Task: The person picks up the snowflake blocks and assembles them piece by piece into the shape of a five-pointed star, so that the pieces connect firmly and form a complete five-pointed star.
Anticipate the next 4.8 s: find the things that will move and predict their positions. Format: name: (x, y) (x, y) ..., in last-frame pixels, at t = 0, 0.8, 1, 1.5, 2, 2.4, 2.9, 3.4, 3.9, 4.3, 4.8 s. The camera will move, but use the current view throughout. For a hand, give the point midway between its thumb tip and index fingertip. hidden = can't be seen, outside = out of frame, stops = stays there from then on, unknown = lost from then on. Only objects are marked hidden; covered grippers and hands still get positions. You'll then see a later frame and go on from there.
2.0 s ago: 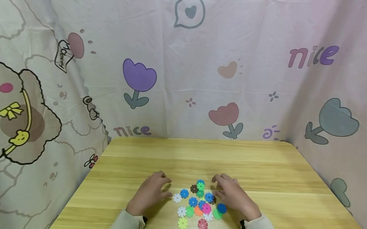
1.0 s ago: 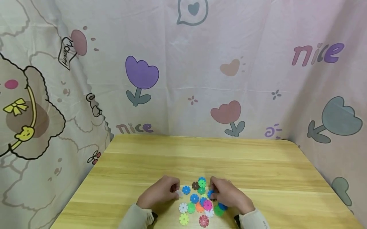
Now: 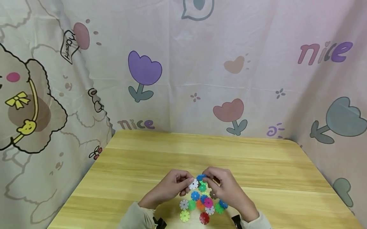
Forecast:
white snowflake block: (194, 184) (195, 188) (196, 190) (195, 186) (196, 185) (194, 183) (194, 182) (193, 181) (194, 180) (196, 180) (217, 165)
blue snowflake block: (201, 177) (200, 183) (200, 185) (200, 179) (199, 178) (196, 175) (197, 175) (197, 174) (197, 173) (198, 174) (223, 161)
brown snowflake block: (214, 195) (214, 195) (214, 195) (214, 195) (214, 193) (214, 192) (208, 183) (201, 178) (200, 178) (201, 179) (225, 166)
left hand: (191, 185) (193, 188) (193, 189) (192, 187) (192, 189) (191, 188) (191, 187) (191, 182) (192, 180) (194, 181) (185, 199)
right hand: (198, 183) (199, 187) (200, 187) (201, 181) (210, 196) (211, 197) (205, 187) (198, 183) (197, 183) (198, 184) (222, 171)

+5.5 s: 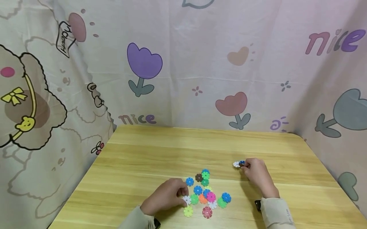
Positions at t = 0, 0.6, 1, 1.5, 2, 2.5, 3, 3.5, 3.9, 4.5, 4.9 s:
white snowflake block: (187, 200) (186, 198) (188, 192) (197, 183) (203, 176) stops
blue snowflake block: (227, 198) (227, 198) (226, 198) (222, 196) (214, 178) (212, 175) (208, 174) (206, 173) (207, 176) (209, 181) (206, 183)
pink snowflake block: (211, 197) (211, 197) (211, 197) (211, 197) (211, 197) (211, 197) (211, 197) (211, 197) (211, 197) (210, 195) (213, 186)
left hand: (184, 205) (183, 200) (185, 193) (194, 184) (200, 177) stops
right hand: (241, 171) (241, 173) (222, 194) (220, 199) (211, 185) (210, 181) (208, 180) (207, 179) (207, 187) (208, 201) (210, 189)

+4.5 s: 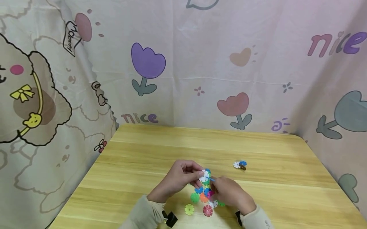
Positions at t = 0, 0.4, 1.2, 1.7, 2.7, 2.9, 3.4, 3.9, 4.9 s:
white snowflake block: (204, 176) (202, 175) (203, 175) (203, 177) (205, 177) (216, 169) (253, 163) (255, 167) (253, 166)
blue snowflake block: (210, 179) (208, 181) (210, 180) (210, 182) (211, 182) (221, 175) (254, 168) stops
pink snowflake block: (211, 194) (214, 184) (213, 173) (211, 175) (211, 176) (222, 170) (258, 166) (260, 169) (259, 170)
left hand: (202, 176) (201, 174) (201, 174) (201, 176) (200, 175) (193, 175) (190, 181) (188, 184) (185, 188)
right hand: (209, 199) (211, 187) (209, 179) (208, 181) (209, 181) (219, 175) (256, 173) (259, 176) (218, 201)

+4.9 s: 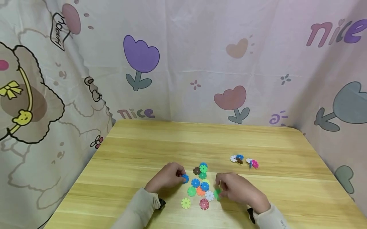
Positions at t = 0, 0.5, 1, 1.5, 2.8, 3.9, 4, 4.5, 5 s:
blue snowflake block: (185, 179) (191, 176) (196, 172) (198, 171) (198, 168) (200, 169) (199, 169) (199, 170) (200, 173)
green snowflake block: (217, 194) (218, 194) (214, 182) (207, 170) (205, 169) (203, 174) stops
white snowflake block: (209, 196) (209, 196) (209, 196) (209, 196) (209, 196) (214, 169) (209, 170) stops
left hand: (182, 183) (188, 179) (193, 174) (195, 174) stops
right hand: (215, 195) (215, 199) (212, 189) (205, 176) (210, 190) (211, 174) (208, 175) (207, 175) (205, 177)

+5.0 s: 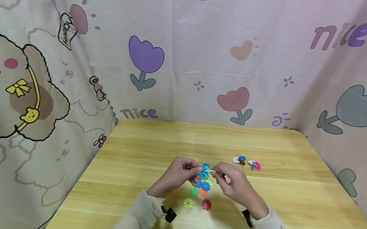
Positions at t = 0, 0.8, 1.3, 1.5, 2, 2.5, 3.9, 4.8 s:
blue snowflake block: (203, 173) (203, 174) (228, 169) (236, 171) stops
green snowflake block: (208, 176) (209, 180) (232, 172) (239, 175) stops
white snowflake block: (212, 172) (210, 174) (235, 170) (242, 173) (244, 175) (243, 174) hidden (244, 175)
yellow snowflake block: (189, 203) (189, 203) (189, 203) (189, 203) (189, 201) (191, 194) (202, 172) (201, 170)
red snowflake block: (206, 204) (206, 204) (206, 204) (206, 204) (206, 204) (206, 204) (211, 175) (209, 172)
left hand: (200, 174) (201, 176) (196, 187) (190, 199) (186, 206) (186, 197) (197, 173) (197, 169)
right hand: (208, 177) (210, 179) (234, 177) (242, 178) (243, 179) (239, 177) (208, 182) (205, 177)

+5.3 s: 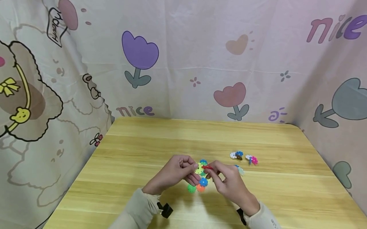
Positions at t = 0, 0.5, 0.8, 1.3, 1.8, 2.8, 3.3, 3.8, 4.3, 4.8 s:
yellow snowflake block: (199, 169) (200, 171) (198, 169) (197, 168) (196, 167) (193, 164) (196, 164) (195, 164) (198, 168) (242, 162)
red snowflake block: (207, 167) (208, 170) (206, 169) (203, 170) (201, 172) (196, 170) (197, 171) (197, 171) (200, 175) (247, 169)
blue snowflake block: (204, 182) (204, 182) (204, 182) (204, 182) (203, 183) (200, 164) (201, 164) (201, 164) (204, 169) (249, 162)
left hand: (195, 170) (196, 172) (195, 169) (194, 169) (192, 169) (191, 164) (195, 164) (194, 164) (195, 168) (189, 182)
right hand: (203, 173) (202, 174) (201, 175) (199, 184) (200, 186) (198, 171) (200, 171) (198, 172) (203, 175) (249, 170)

